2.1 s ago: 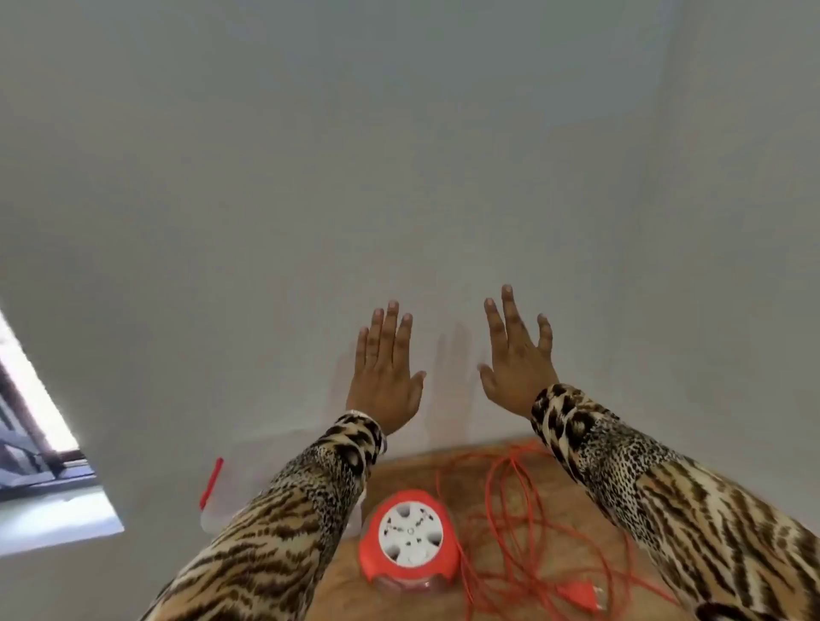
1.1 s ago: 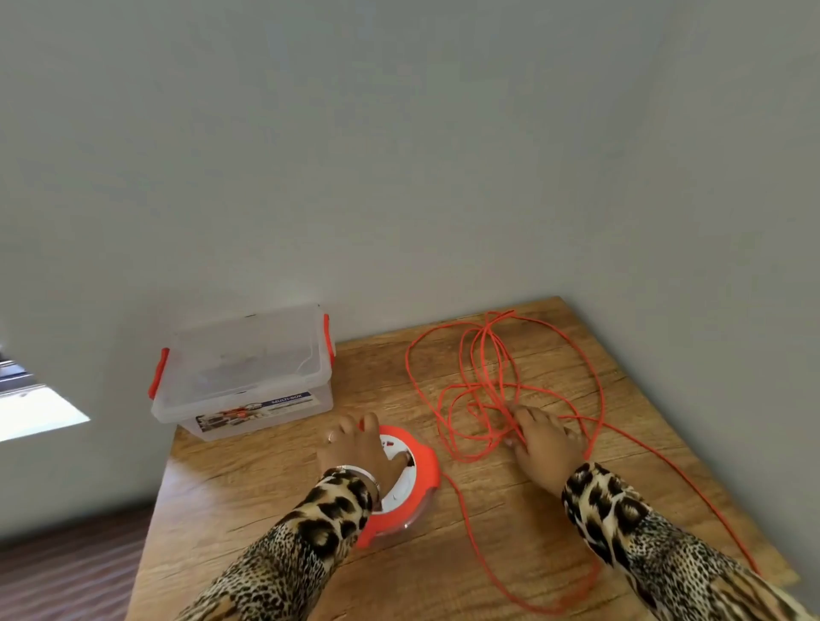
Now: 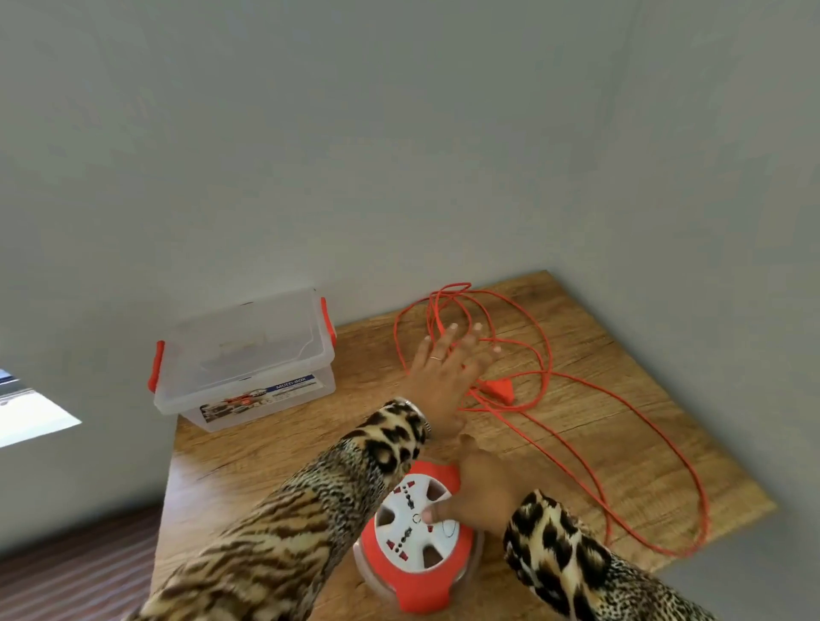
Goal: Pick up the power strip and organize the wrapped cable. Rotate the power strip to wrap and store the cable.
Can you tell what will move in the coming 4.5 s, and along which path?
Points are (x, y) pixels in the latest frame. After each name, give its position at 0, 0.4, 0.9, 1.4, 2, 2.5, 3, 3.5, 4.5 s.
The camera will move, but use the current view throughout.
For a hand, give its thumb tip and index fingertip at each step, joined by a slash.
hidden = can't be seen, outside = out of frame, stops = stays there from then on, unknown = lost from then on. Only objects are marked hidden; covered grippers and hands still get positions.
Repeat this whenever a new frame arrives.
round orange and white power strip reel: (418, 528) (462, 507) (563, 171) (411, 365) (433, 384) (460, 358) (523, 428) (568, 426) (500, 464)
orange power cable with plug: (480, 359) (460, 361) (388, 389) (338, 492) (312, 495) (320, 488) (312, 546) (325, 594) (325, 594)
left hand: (461, 416)/(490, 351) (442, 393)/(447, 380) (333, 269)/(346, 281) (263, 408)/(261, 414) (453, 461)/(435, 453) (454, 469)/(454, 464) (409, 469)/(413, 448) (554, 426)/(551, 415) (462, 387)/(453, 375)
right hand: (420, 520)/(460, 450) (477, 499)/(473, 454) (578, 144)/(553, 156) (426, 341)/(430, 335) (455, 391)/(460, 365) (478, 347)/(495, 330) (533, 362)/(539, 337) (561, 368)/(559, 342) (524, 382)/(517, 353)

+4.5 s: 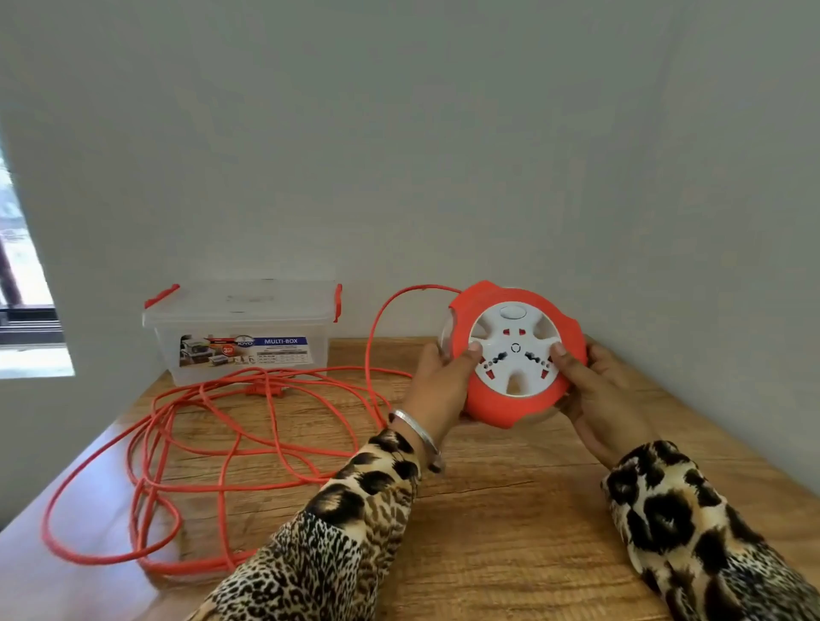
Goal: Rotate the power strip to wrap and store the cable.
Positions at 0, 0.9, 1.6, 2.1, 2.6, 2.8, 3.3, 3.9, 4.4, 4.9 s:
round orange and white power strip reel: (515, 352) (520, 377) (523, 370) (510, 371) (515, 371) (520, 371) (525, 369) (506, 370) (521, 369) (538, 366)
left hand: (478, 342)/(471, 344) (494, 390)/(489, 374) (509, 395)/(488, 357) (471, 375)/(457, 344) (481, 372)/(466, 332) (486, 379)/(467, 332) (497, 383)/(486, 343) (478, 371)/(468, 332) (495, 382)/(479, 345) (525, 407)/(497, 373)
right hand: (554, 348)/(547, 335) (534, 403)/(507, 355) (529, 378)/(506, 381) (529, 390)/(526, 375) (531, 409)/(491, 362) (514, 402)/(505, 347) (512, 386)/(509, 377) (535, 396)/(509, 374) (509, 390)/(515, 340) (547, 354)/(537, 370)

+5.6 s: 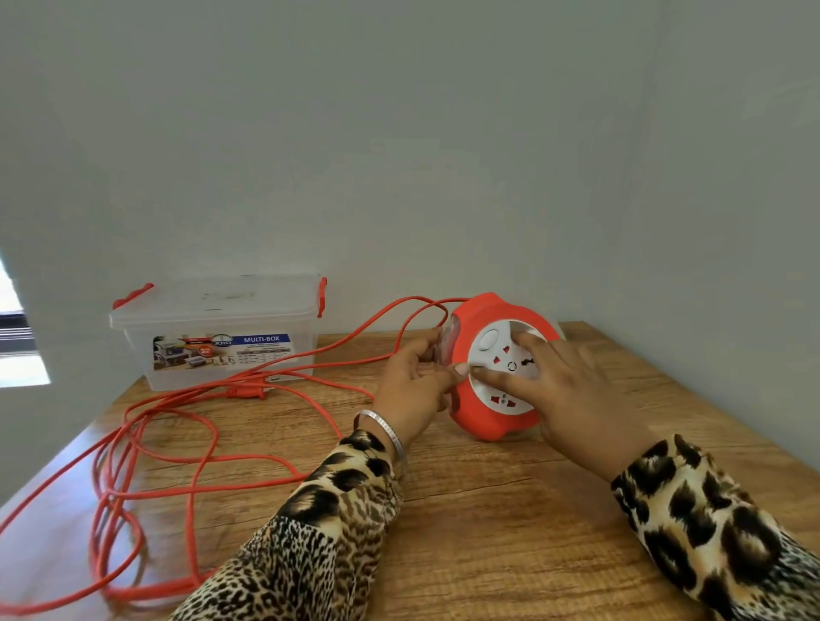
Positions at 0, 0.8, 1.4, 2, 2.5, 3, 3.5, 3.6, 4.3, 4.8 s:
round orange and white power strip reel: (502, 366) (531, 360) (492, 369) (513, 362) (526, 362) (502, 362) (498, 363) (498, 359) (504, 355) (490, 356)
left hand: (467, 366)/(459, 332) (518, 396)/(488, 355) (450, 358)/(446, 328) (469, 368)/(460, 325) (508, 408)/(481, 366) (466, 365)/(457, 340) (458, 362)/(452, 324) (461, 365)/(449, 327) (489, 378)/(472, 337) (452, 373)/(440, 325)
right hand: (526, 416)/(483, 369) (538, 350)/(528, 365) (524, 408)/(484, 383) (516, 395)/(490, 343) (522, 351)/(546, 344) (523, 382)/(533, 351) (527, 420)/(480, 380) (521, 409)/(479, 368) (500, 342)/(511, 350) (513, 366)/(518, 346)

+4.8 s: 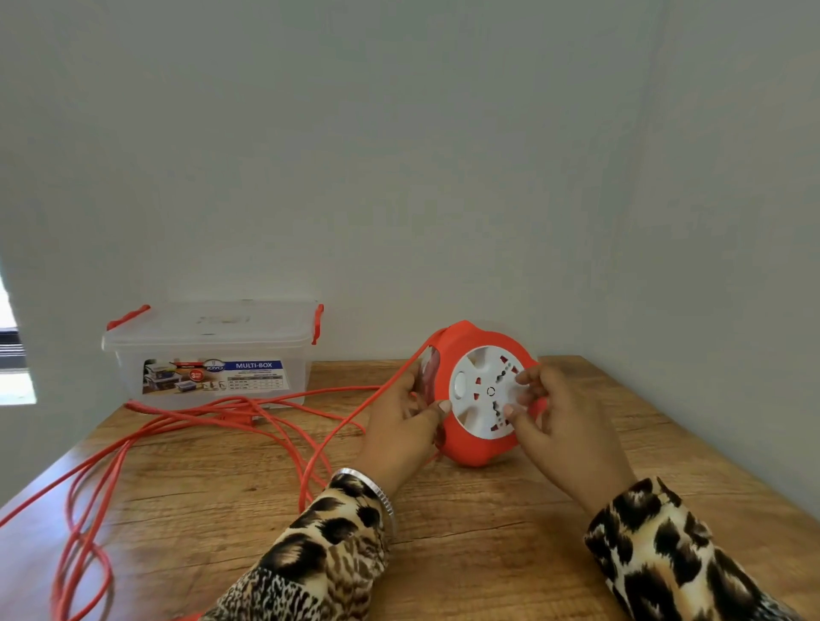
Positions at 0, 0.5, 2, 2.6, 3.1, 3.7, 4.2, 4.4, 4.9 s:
round orange and white power strip reel: (483, 392) (490, 396) (480, 401) (495, 398) (492, 392) (483, 394) (488, 396) (502, 397) (505, 390)
left hand: (444, 408)/(434, 359) (445, 399)/(440, 352) (436, 402)/(427, 358) (458, 406)/(451, 358) (464, 417)/(451, 372) (443, 406)/(437, 351) (448, 410)/(441, 364) (468, 424)/(450, 376) (479, 420)/(461, 373)
right hand: (507, 404)/(512, 383) (522, 457)/(468, 420) (498, 436)/(473, 402) (479, 419)/(487, 351) (489, 405)/(495, 402) (517, 449)/(470, 419) (496, 422)/(469, 378) (479, 407)/(511, 363) (505, 399)/(497, 407)

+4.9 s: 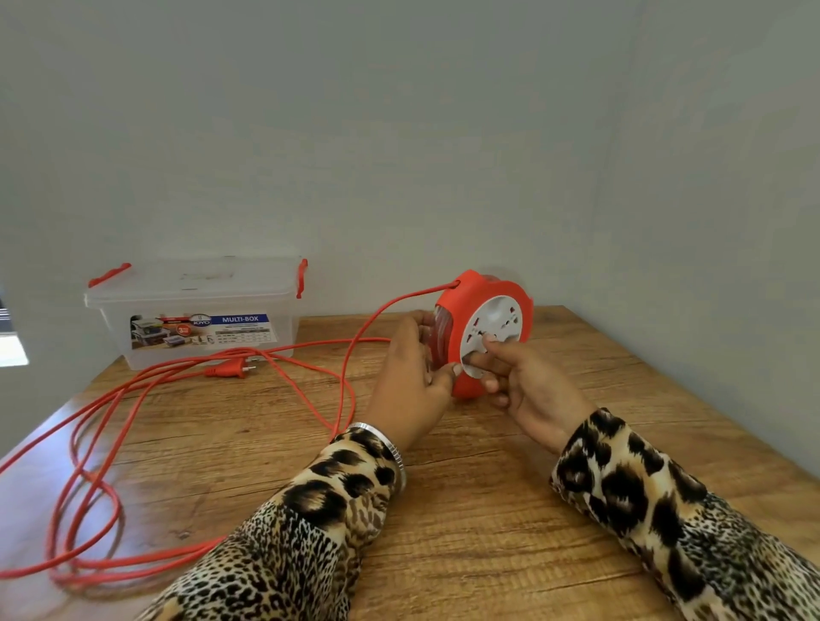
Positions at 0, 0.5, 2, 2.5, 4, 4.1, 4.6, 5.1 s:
round orange and white power strip reel: (483, 332) (455, 340) (472, 337) (469, 339) (464, 339) (467, 339) (450, 333) (476, 342)
left hand: (458, 361)/(441, 317) (411, 329)/(405, 285) (429, 344)/(415, 310) (424, 329)/(420, 291) (421, 335)/(411, 296) (419, 333)/(414, 292) (409, 332)/(405, 291) (447, 360)/(425, 314)
right hand: (483, 340)/(476, 349) (472, 382)/(433, 346) (490, 346)/(500, 330) (480, 373)/(441, 344) (487, 360)/(476, 344) (486, 372)/(452, 354) (462, 361)/(420, 329) (454, 348)/(483, 302)

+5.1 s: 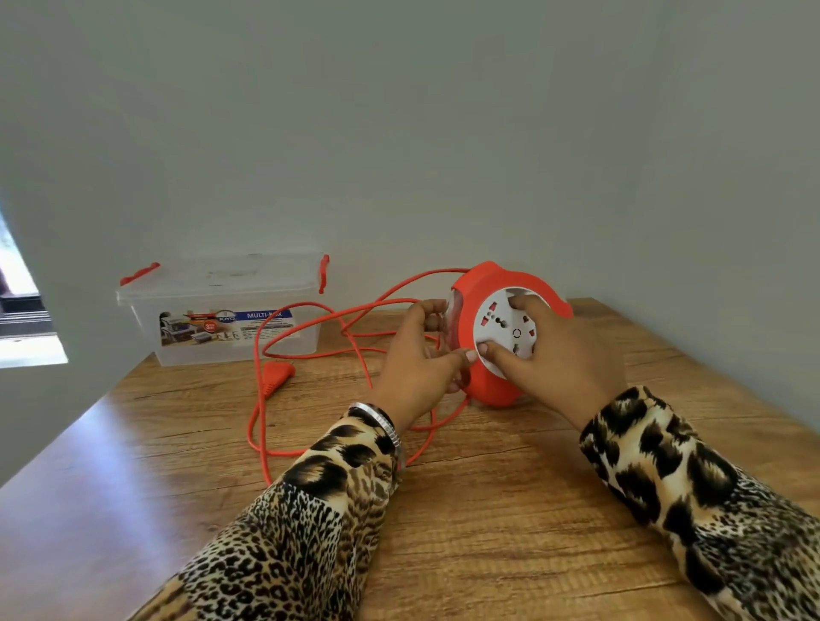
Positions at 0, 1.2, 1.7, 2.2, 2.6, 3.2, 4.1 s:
round orange and white power strip reel: (505, 333) (523, 348) (517, 323) (514, 314) (478, 324) (496, 328) (530, 344)
orange power cable with plug: (327, 371) (305, 369) (309, 373) (309, 373) (309, 373) (309, 373) (338, 365)
left hand: (474, 352)/(450, 306) (420, 364)/(391, 369) (512, 364)/(496, 348) (493, 355)/(478, 330) (433, 315)/(443, 320) (461, 330)/(462, 305) (471, 353)/(437, 355)
right hand: (482, 340)/(510, 292) (516, 342)/(525, 304) (507, 327)/(525, 284) (528, 309)/(514, 324) (518, 354)/(485, 336) (511, 361)/(468, 326) (517, 342)/(533, 301)

